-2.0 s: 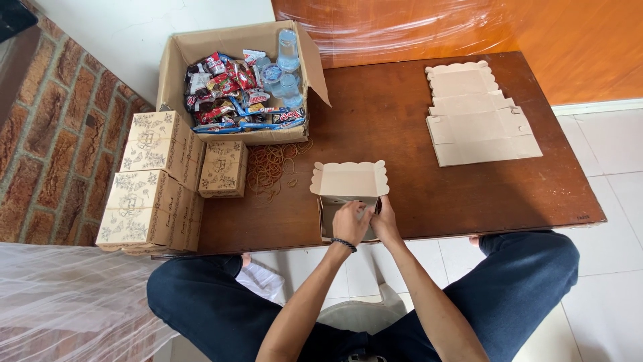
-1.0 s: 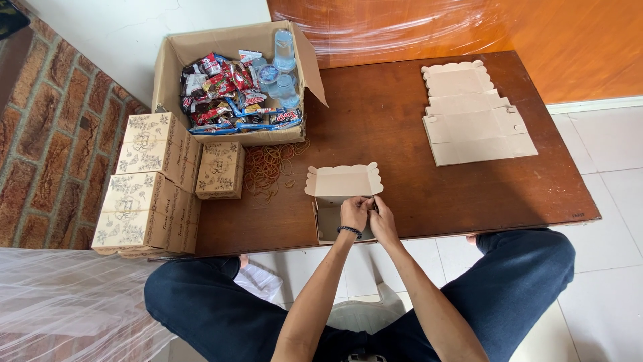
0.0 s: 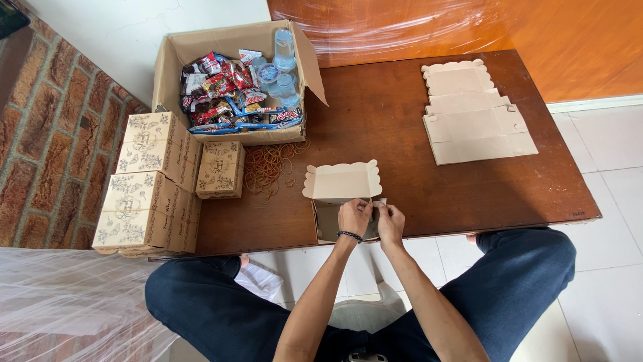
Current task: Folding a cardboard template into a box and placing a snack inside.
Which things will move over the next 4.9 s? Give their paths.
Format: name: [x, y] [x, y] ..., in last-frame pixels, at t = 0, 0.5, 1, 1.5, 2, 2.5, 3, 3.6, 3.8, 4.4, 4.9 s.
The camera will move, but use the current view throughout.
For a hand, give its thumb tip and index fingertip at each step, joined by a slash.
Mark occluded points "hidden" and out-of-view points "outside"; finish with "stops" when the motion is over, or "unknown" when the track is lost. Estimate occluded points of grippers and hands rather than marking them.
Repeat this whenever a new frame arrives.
left hand: [371, 205]/[369, 207] [373, 206]/[371, 208] [376, 204]/[373, 206] [371, 207]/[371, 204] [373, 203]/[372, 203] [372, 203]/[372, 203] [372, 205]/[371, 204] [370, 204]/[371, 204] [369, 204]/[371, 204] [366, 205]/[369, 204] [346, 212]/[348, 207]

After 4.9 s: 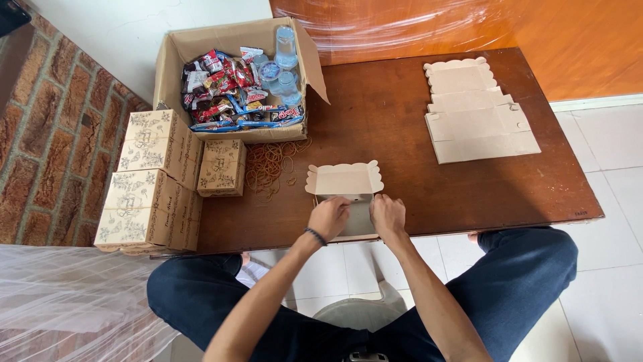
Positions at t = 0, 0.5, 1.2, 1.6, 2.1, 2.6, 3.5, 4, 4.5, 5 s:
left hand: [348, 210]/[350, 204] [310, 210]/[306, 203] [317, 215]/[312, 215] [310, 215]/[311, 213] [314, 210]/[316, 214] stops
right hand: [375, 204]/[377, 207] [369, 197]/[372, 199] [316, 199]/[322, 200] [316, 202]/[316, 204] [318, 210]/[318, 210] [318, 213]/[317, 211] [317, 212]/[317, 213] [317, 214]/[316, 214] [316, 214]/[316, 213] [318, 208]/[315, 211]

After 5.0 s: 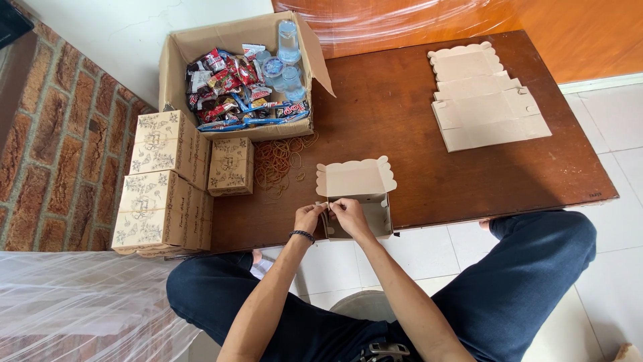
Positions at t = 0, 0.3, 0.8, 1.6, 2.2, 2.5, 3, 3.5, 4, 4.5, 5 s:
left hand: [327, 204]/[325, 212] [329, 205]/[328, 212] [328, 206]/[328, 211] [327, 204]/[326, 209] [328, 203]/[325, 205] [328, 206]/[325, 211] [326, 205]/[325, 213] [323, 188]/[314, 190] [310, 186]/[310, 178] [318, 186]/[315, 172] [319, 188]/[320, 187]
right hand: [330, 204]/[328, 208] [330, 205]/[329, 206] [332, 206]/[330, 206] [332, 204]/[331, 206] [334, 203]/[333, 207] [334, 204]/[331, 207] [339, 205]/[338, 201] [396, 176]/[410, 159] [379, 182]/[390, 170] [383, 176]/[383, 161] [385, 176]/[376, 176]

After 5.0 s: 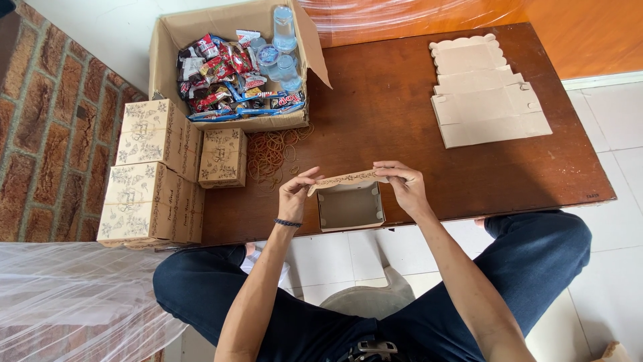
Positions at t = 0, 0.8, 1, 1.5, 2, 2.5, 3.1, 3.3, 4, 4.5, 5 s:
kraft cardboard box with scalloped lid: [349, 199] [353, 199] [354, 198] [356, 200] [356, 199] [357, 200] [359, 206] [368, 205] [370, 205] [364, 205] [363, 202]
left hand: [315, 184]/[317, 183] [326, 185]/[320, 170] [324, 184]/[317, 167] [321, 203]/[321, 167] [312, 180]/[321, 168] [327, 186]/[328, 176] [330, 192]/[337, 185] [335, 199]/[344, 194] [330, 202]/[344, 198] [320, 199]/[337, 192] [315, 192]/[330, 189]
right hand: [383, 174]/[374, 174] [381, 181]/[376, 172] [378, 180]/[379, 162] [382, 177]/[381, 162] [384, 173]/[387, 152] [384, 173]/[382, 165] [354, 190]/[356, 179] [344, 200]/[344, 194] [348, 197]/[352, 197] [357, 191]/[361, 191] [371, 184]/[374, 184]

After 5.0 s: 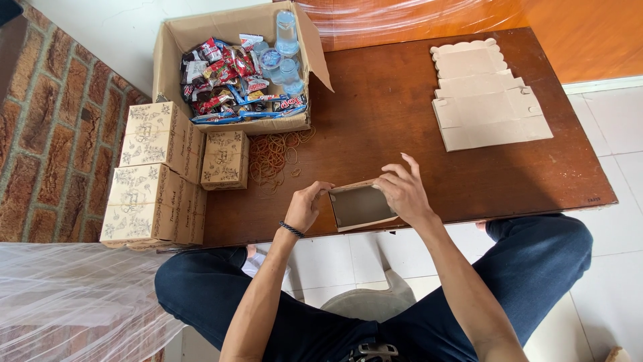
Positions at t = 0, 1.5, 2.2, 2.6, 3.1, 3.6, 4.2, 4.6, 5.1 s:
kraft cardboard box with scalloped lid: [364, 203] [364, 195] [376, 189] [380, 184] [373, 176] [373, 177] stops
left hand: [317, 193]/[331, 190] [320, 192]/[323, 190] [338, 200]/[341, 198] [339, 197]/[343, 197] [344, 203]/[346, 203] [345, 199]/[348, 200] [341, 196]/[343, 196] stops
right hand: [372, 185]/[375, 185] [390, 170]/[393, 182] [356, 194]/[359, 189] [355, 194]/[362, 185] [346, 200]/[354, 191] [353, 196]/[356, 196] [349, 200]/[350, 200] stops

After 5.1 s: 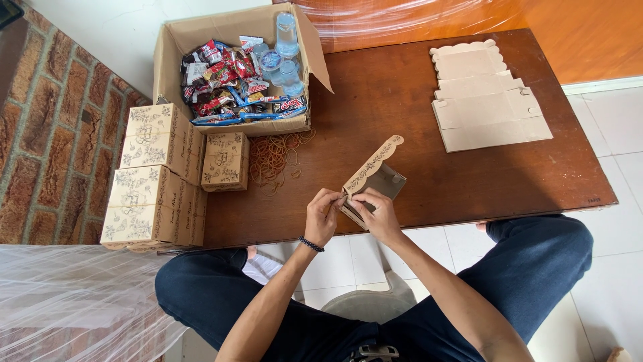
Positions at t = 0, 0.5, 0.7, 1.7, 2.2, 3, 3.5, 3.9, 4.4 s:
kraft cardboard box with scalloped lid: [374, 183] [373, 183] [372, 183] [374, 181] [378, 188] [379, 199] [345, 207] [342, 201] [346, 201]
left hand: [341, 198]/[346, 199] [343, 199]/[344, 198] [344, 199]/[345, 198] [349, 202]/[342, 187] [349, 203]/[343, 186] [342, 207]/[341, 185] [308, 192]/[303, 171] [301, 188]/[287, 166] [307, 189]/[289, 163]
right hand: [350, 201]/[350, 202] [352, 201]/[347, 197] [354, 199]/[351, 192] [353, 201]/[352, 200] [349, 202]/[344, 203] [347, 202]/[342, 200] [361, 196]/[358, 195] [370, 186]/[382, 171] [379, 180]/[379, 177]

